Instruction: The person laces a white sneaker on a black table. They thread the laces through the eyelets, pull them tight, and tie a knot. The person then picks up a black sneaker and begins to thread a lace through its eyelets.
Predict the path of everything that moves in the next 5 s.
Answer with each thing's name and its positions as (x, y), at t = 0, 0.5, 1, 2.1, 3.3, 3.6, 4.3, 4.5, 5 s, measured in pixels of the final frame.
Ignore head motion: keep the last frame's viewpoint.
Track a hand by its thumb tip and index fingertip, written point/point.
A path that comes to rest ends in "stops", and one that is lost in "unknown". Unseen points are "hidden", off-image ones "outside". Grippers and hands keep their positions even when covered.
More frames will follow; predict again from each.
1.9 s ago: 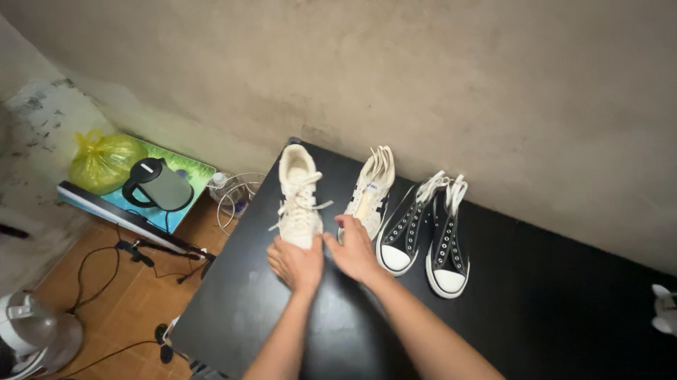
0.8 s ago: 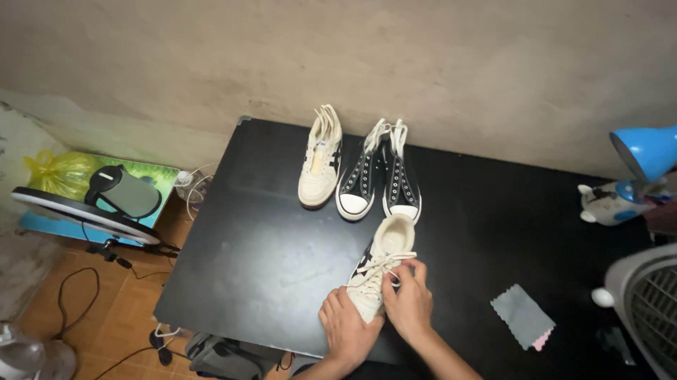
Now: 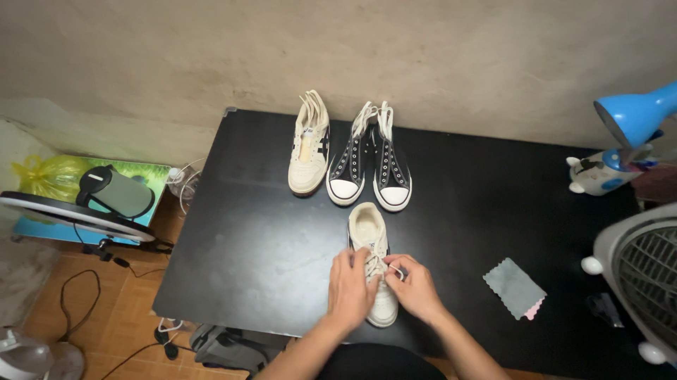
white shoelace: (378, 268) (387, 274) (389, 259) (362, 265) (373, 264) (369, 267) stops
left hand: (380, 276)/(367, 250) (383, 262)/(374, 255) (375, 259)/(372, 250) (360, 256)/(359, 250) (342, 270)/(341, 261) (359, 284)/(356, 261) (317, 250)/(324, 254) (288, 224)/(292, 229) (312, 253)/(308, 255)
right hand: (389, 275)/(391, 278) (437, 287)/(438, 293) (481, 266)/(475, 270) (366, 257)/(366, 251) (404, 255)/(404, 249) (394, 263)/(394, 240) (430, 250)/(425, 251) (427, 257)/(423, 257) (380, 254)/(382, 252)

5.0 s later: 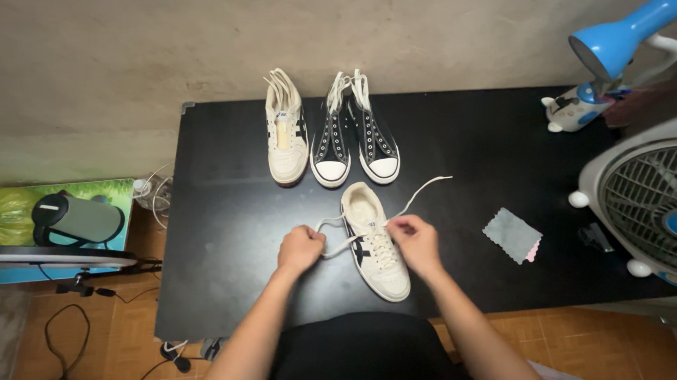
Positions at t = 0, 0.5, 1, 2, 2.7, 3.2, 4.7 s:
left hand: (320, 238)/(315, 241) (372, 238)/(369, 227) (380, 236)/(371, 229) (378, 233)/(372, 226) (372, 243)/(367, 241) (371, 232)/(373, 226) (351, 219)/(353, 225)
right hand: (388, 225)/(390, 222) (381, 238)/(387, 229) stops

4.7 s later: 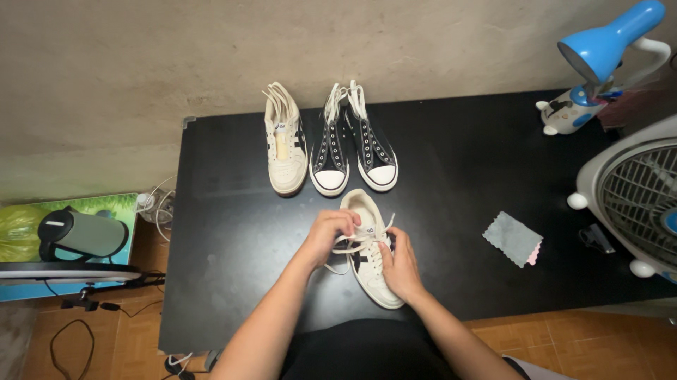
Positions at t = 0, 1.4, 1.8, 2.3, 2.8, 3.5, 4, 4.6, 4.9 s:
white shoelace: (362, 245) (362, 246) (361, 247) (361, 247) (363, 250) (372, 252) stops
left hand: (348, 229)/(350, 234) (348, 241)/(349, 242) (346, 243)/(353, 241) (334, 243)/(342, 241) (335, 256)/(326, 255) (370, 249)/(368, 238) (365, 247)/(364, 243) (371, 252)/(369, 243) (366, 252)/(361, 245)
right hand: (382, 244)/(390, 230) (381, 245)/(387, 231) (377, 243)/(385, 231) (379, 233)/(385, 230) (376, 245)/(379, 237) (379, 243)/(382, 238) (375, 255)/(373, 241) (374, 250)/(379, 245) (375, 246)/(377, 249)

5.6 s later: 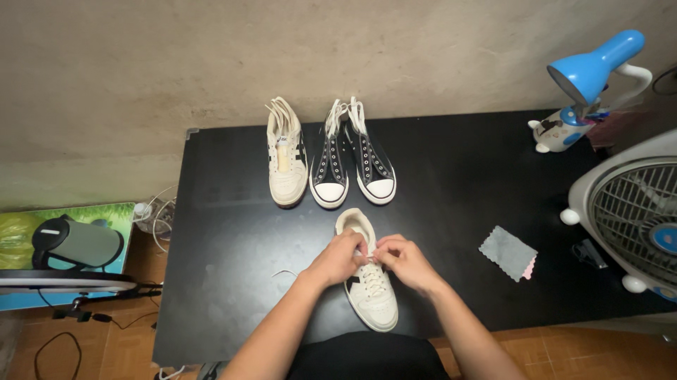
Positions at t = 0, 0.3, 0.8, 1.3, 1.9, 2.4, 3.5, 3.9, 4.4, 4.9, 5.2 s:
white shoelace: (371, 268) (373, 264) (373, 265) (374, 265) (379, 257) (374, 264) (374, 263) (379, 260) (379, 258) (381, 257) (385, 258)
right hand: (377, 253)/(375, 260) (388, 248)/(379, 250) (377, 251)/(376, 253) (371, 253)/(384, 255) (405, 234)/(406, 241) (373, 254)/(374, 255) (374, 253)/(378, 252) (401, 239)/(395, 245) (395, 229)/(397, 232) (416, 218)/(417, 221) (418, 217)/(419, 219)

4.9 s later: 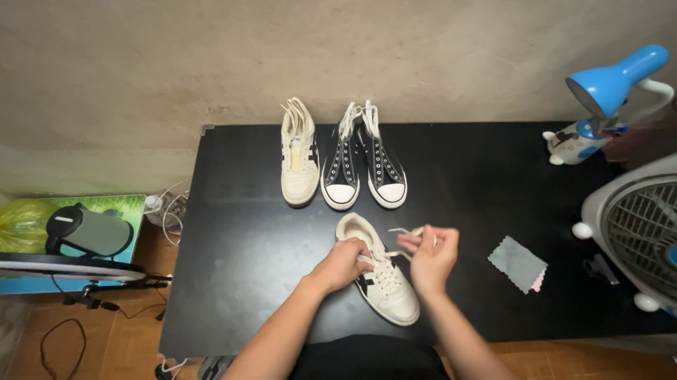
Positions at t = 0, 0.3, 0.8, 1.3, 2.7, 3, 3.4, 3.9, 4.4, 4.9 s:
white shoelace: (390, 264) (394, 264) (392, 268) (388, 271) (385, 277) stops
left hand: (371, 268)/(367, 256) (376, 268)/(375, 258) (384, 275)/(376, 264) (381, 271)/(382, 262) (377, 267)/(377, 263) (375, 264)/(378, 259) (379, 269)/(379, 263) (374, 270)/(378, 260) (368, 270)/(380, 259) (369, 270)/(373, 250)
right hand: (427, 227)/(428, 230) (429, 225)/(430, 227) (409, 254)/(413, 251) (385, 263)/(395, 253) (384, 271)/(394, 265) (385, 268)/(393, 265) (385, 270)/(388, 265) stops

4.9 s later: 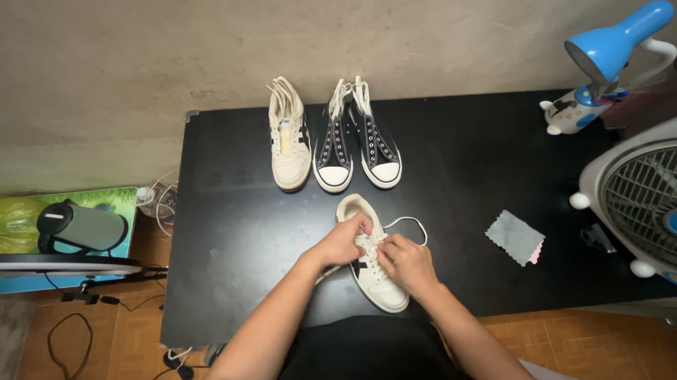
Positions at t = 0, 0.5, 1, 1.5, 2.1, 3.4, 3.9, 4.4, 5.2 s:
white shoelace: (374, 255) (377, 255) (377, 255) (376, 253) (376, 254) (381, 251) (383, 248) stops
right hand: (377, 252)/(380, 249) (387, 244)/(389, 243) (390, 249)/(391, 246) (383, 249)/(386, 245) (380, 248)/(384, 244) (397, 234)/(393, 235) (405, 229)/(399, 233) (389, 244)/(392, 244) (399, 231)/(403, 222)

